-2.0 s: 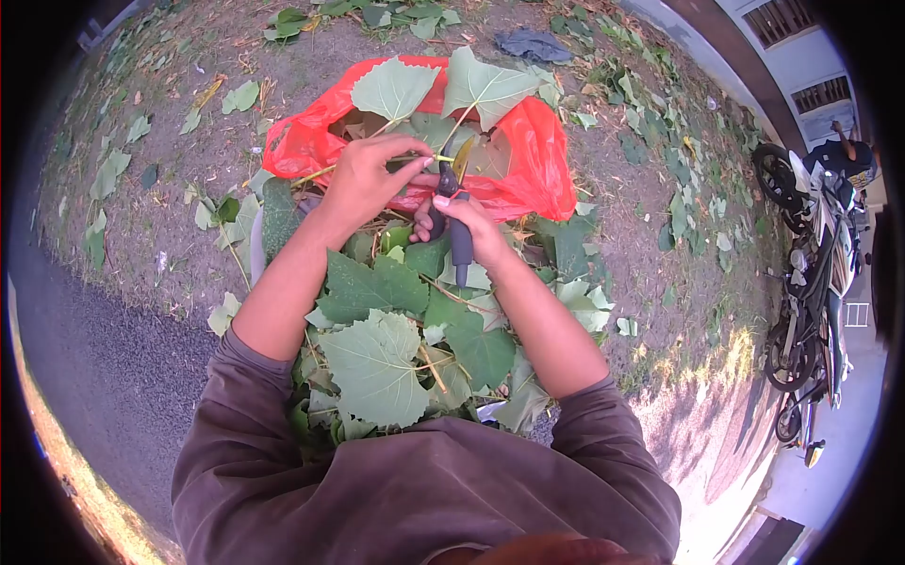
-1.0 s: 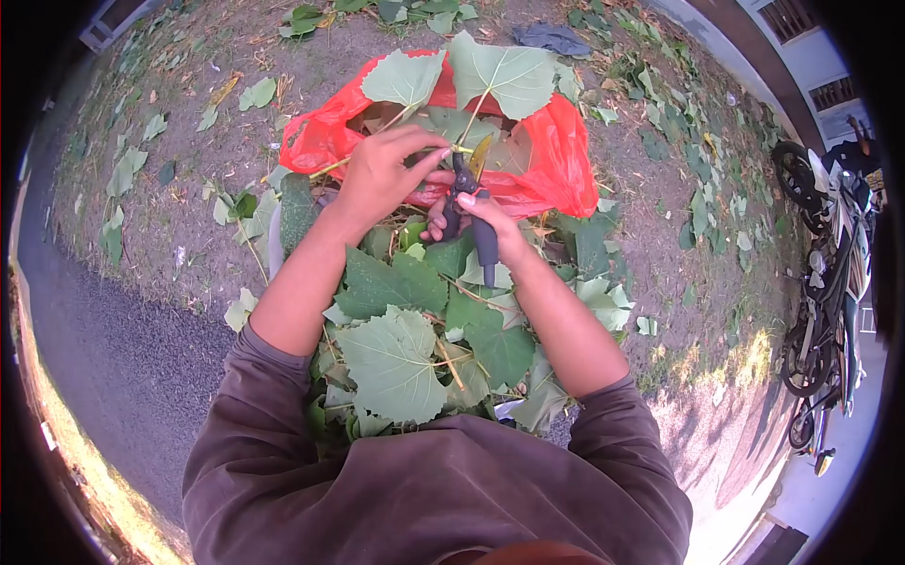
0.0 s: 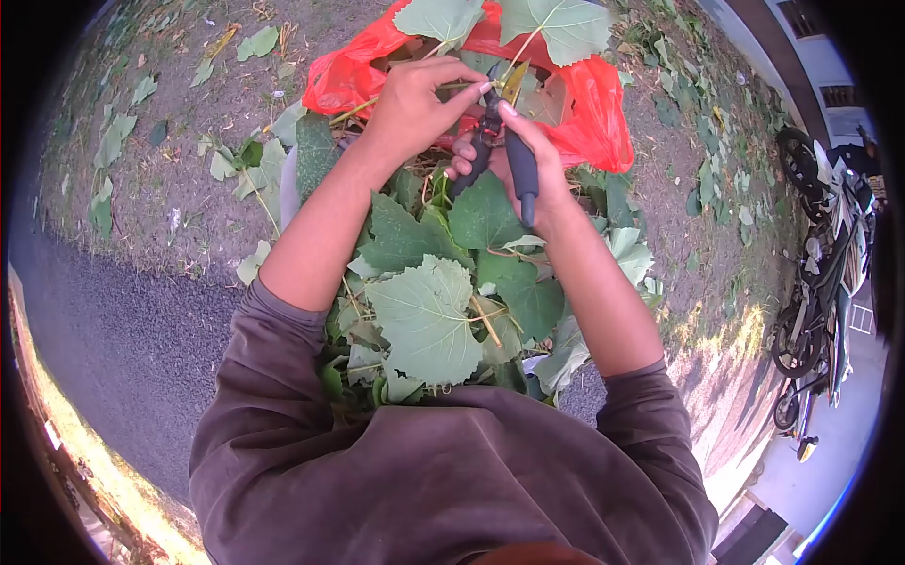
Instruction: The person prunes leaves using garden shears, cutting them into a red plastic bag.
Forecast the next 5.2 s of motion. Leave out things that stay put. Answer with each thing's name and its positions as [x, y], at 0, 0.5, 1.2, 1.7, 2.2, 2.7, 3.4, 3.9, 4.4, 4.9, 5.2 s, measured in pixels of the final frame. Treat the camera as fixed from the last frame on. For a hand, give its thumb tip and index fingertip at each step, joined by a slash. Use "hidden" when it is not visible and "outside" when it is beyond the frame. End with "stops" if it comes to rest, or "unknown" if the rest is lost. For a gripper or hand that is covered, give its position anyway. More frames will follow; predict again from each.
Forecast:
pruning shears with dark handles: [493, 130] [489, 141] [493, 146] [470, 143] [484, 142] [504, 142] [502, 134] [521, 136] stops
grapevine stem with leaf: [438, 31] [440, 33] [447, 35] [438, 25] [450, 16] [462, 27] [456, 27] [470, 27] [489, 36] [508, 48] [503, 47]
large grape leaf: [556, 25] [554, 35] [581, 44] [543, 26] [517, 17] [573, 42] [557, 45] [576, 41] [585, 44] [609, 66] [608, 67]
left hand: [481, 90]/[480, 77] [478, 100]/[478, 88] [481, 99]/[483, 88] [469, 78]/[468, 67] [459, 77]/[460, 44] [467, 95]/[464, 63] [469, 92]/[462, 68] [481, 97]/[470, 66] [495, 108]/[486, 77] [491, 109]/[487, 82] [486, 105]/[486, 80]
right hand: [501, 105]/[474, 125] [487, 122]/[468, 127] [478, 152]/[467, 145] [472, 146]/[422, 139] [493, 155]/[430, 131] [518, 151]/[448, 125] [510, 130]/[455, 113] [550, 143]/[464, 112] [544, 139]/[487, 129] [540, 145]/[493, 143] [532, 132]/[493, 150]

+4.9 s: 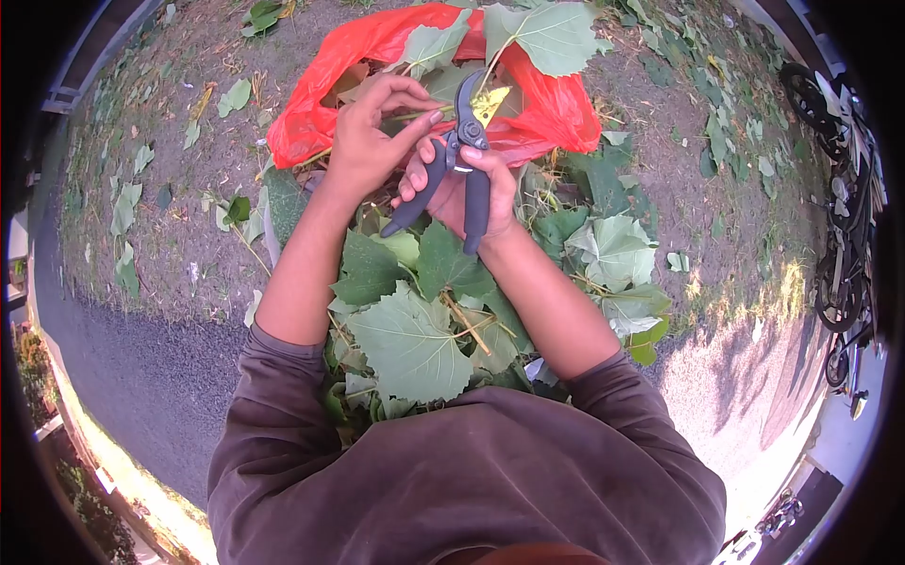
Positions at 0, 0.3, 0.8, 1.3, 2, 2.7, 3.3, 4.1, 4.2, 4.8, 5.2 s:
pruning shears with dark handles: [465, 144] [464, 142] [455, 146] [470, 150] [461, 151] [454, 160] [415, 210] [465, 142] [465, 142] [441, 146] [432, 152]
grapevine stem with leaf: [430, 51] [425, 52] [421, 52] [423, 56] [433, 57] [427, 62] [421, 49] [402, 51] [402, 51] [393, 48] [385, 48]
large grape leaf: [543, 35] [543, 37] [531, 36] [556, 62] [544, 51] [524, 39] [498, 92] [419, 123] [408, 127] [385, 143] [384, 140]
left hand: [430, 118]/[419, 93] [426, 115]/[418, 90] [415, 123]/[425, 108] [422, 120]/[432, 107] [425, 125]/[431, 108] [421, 120]/[425, 104] [431, 133]/[444, 73] [418, 134]/[424, 111] [412, 121]/[414, 101] [394, 101]/[386, 89] [386, 106]/[378, 93]
right hand: [480, 145]/[428, 156] [471, 133]/[436, 162] [494, 135]/[417, 149] [476, 139]/[456, 173] [480, 152]/[425, 158] [476, 151]/[446, 188] [434, 188]/[412, 246] [493, 123]/[437, 138] [489, 121]/[432, 138] [462, 128]/[403, 156] [447, 134]/[391, 160]

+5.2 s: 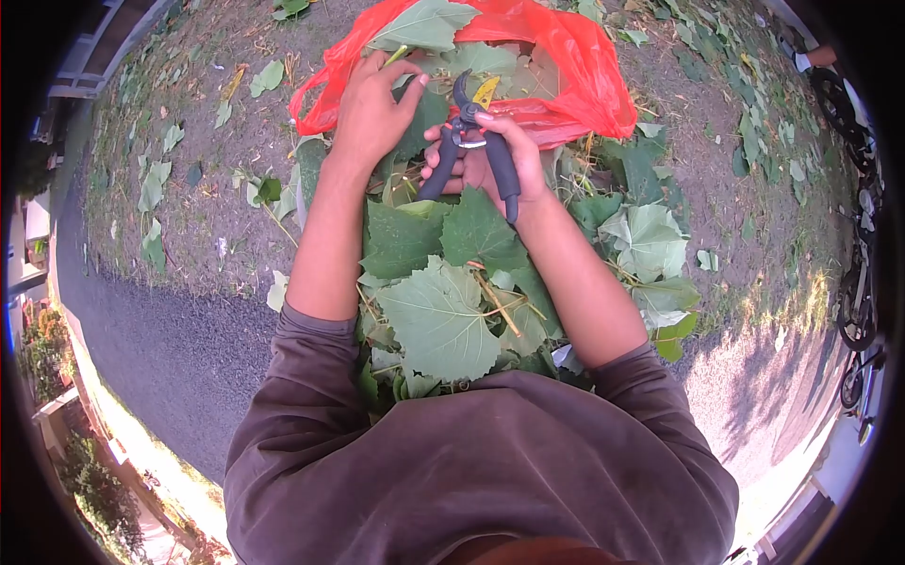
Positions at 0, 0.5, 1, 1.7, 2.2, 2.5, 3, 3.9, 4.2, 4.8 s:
grapevine stem with leaf: [421, 28] [425, 30] [432, 30] [436, 30] [437, 31] [440, 32] [443, 32] [450, 31] stops
large grape leaf: [420, 117] [414, 105] [423, 109] [426, 106] [427, 108] [426, 110] [437, 116] [431, 98] stops
left hand: [423, 84]/[415, 72] [411, 71]/[404, 60] [427, 80]/[421, 69] [425, 79]/[437, 67] [428, 80]/[437, 67] [424, 75]/[429, 63] [444, 92]/[452, 77] [434, 82]/[441, 62] [436, 89]/[444, 71] [427, 81]/[433, 64]
right hand: [484, 113]/[427, 136] [480, 114]/[428, 135] [481, 113]/[430, 131] [474, 110]/[433, 135] [469, 112]/[457, 134] [477, 109]/[435, 136] [467, 112]/[454, 135] [457, 115]/[444, 143] [471, 111]/[430, 139] [466, 109]/[439, 139]

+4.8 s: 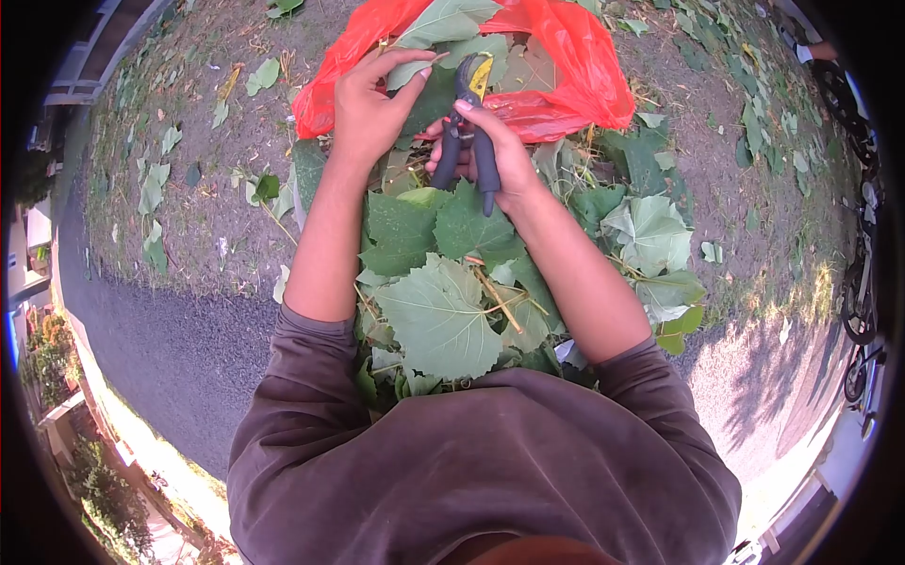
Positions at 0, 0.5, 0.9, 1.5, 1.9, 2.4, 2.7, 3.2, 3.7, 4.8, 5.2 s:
pruning shears with dark handles: [467, 116] [463, 117] [465, 117] [486, 112] [477, 114] [507, 109] [505, 108] [480, 121] [522, 102] [472, 127] [489, 112]
grapevine stem with leaf: [447, 21] [457, 17] [425, 14] [436, 31] [444, 28] stops
large grape leaf: [427, 88] [429, 82] [423, 77] [361, 85] [430, 77] [436, 77] [427, 76] [420, 74] [413, 55] [407, 48] [420, 58]
left hand: [421, 74]/[427, 56] [428, 74]/[432, 45] [405, 67]/[415, 48] [331, 50]/[335, 31] [429, 72]/[419, 42] [409, 62]/[410, 46] [419, 67]/[408, 49] [413, 57]/[401, 44] [402, 63]/[389, 35] [403, 57]/[407, 53] [420, 68]/[419, 56]
right hand: [462, 101]/[436, 133] [463, 104]/[424, 134] [470, 101]/[427, 131] [502, 92]/[441, 99] [483, 100]/[435, 118] [511, 105]/[474, 78] [503, 110]/[468, 79] [454, 138]/[444, 99] [540, 91]/[490, 74] [444, 148]/[446, 106] [475, 124]/[448, 90]

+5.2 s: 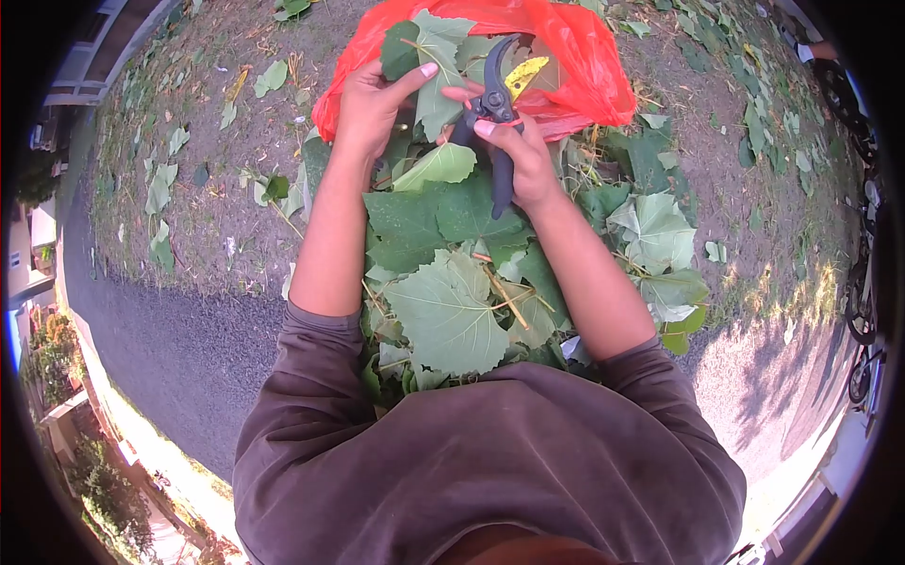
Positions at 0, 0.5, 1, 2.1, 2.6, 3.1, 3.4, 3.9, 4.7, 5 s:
pruning shears with dark handles: [496, 112] [477, 121] [514, 101] [470, 127] [474, 113] [467, 124] stops
large grape leaf: [428, 59] [434, 50] [429, 48] [438, 81] [443, 80] [435, 74] [436, 80] [431, 76] [435, 84] [441, 84]
left hand: [428, 69]/[427, 57] [427, 66]/[443, 54] [413, 60]/[418, 41] [447, 80]/[439, 69] [451, 77]/[447, 64] [439, 71]/[438, 57] [452, 80]/[458, 65] [440, 71]/[440, 57] [449, 81]/[446, 66] [450, 85]/[459, 66]
right hand: [483, 123]/[456, 90] [453, 143]/[456, 89] [501, 113]/[469, 74] [442, 143]/[460, 126] [447, 124]/[455, 121] [448, 133]/[457, 128] [447, 128]/[453, 124] [438, 120]/[447, 129] stops

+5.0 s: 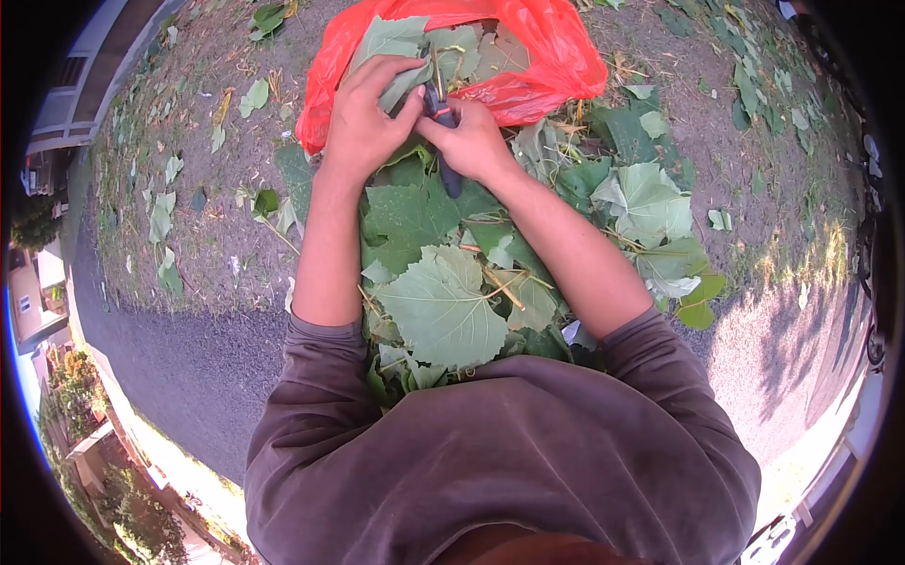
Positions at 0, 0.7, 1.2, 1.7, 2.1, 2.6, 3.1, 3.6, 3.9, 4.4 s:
large grape leaf: [403, 83] [391, 82] [382, 78] [406, 78] [373, 74] [384, 76] [386, 81] [390, 85] [374, 76] [378, 78]
left hand: [412, 83]/[418, 62] [404, 78]/[405, 65] [400, 74]/[398, 66] [428, 90]/[414, 75] [392, 70]/[388, 57] [405, 69]/[399, 56] [407, 74]/[397, 62] [405, 87]/[400, 67] [397, 75]/[390, 62] [405, 78]/[404, 69]
right hand: [411, 122]/[427, 126] [414, 132]/[424, 119] [406, 145]/[414, 123] [417, 127]/[424, 119] [409, 125]/[420, 125] [414, 126]/[413, 112] [409, 133]/[420, 125] [410, 127]/[423, 125] [412, 117]/[419, 125] [410, 133]/[420, 124]

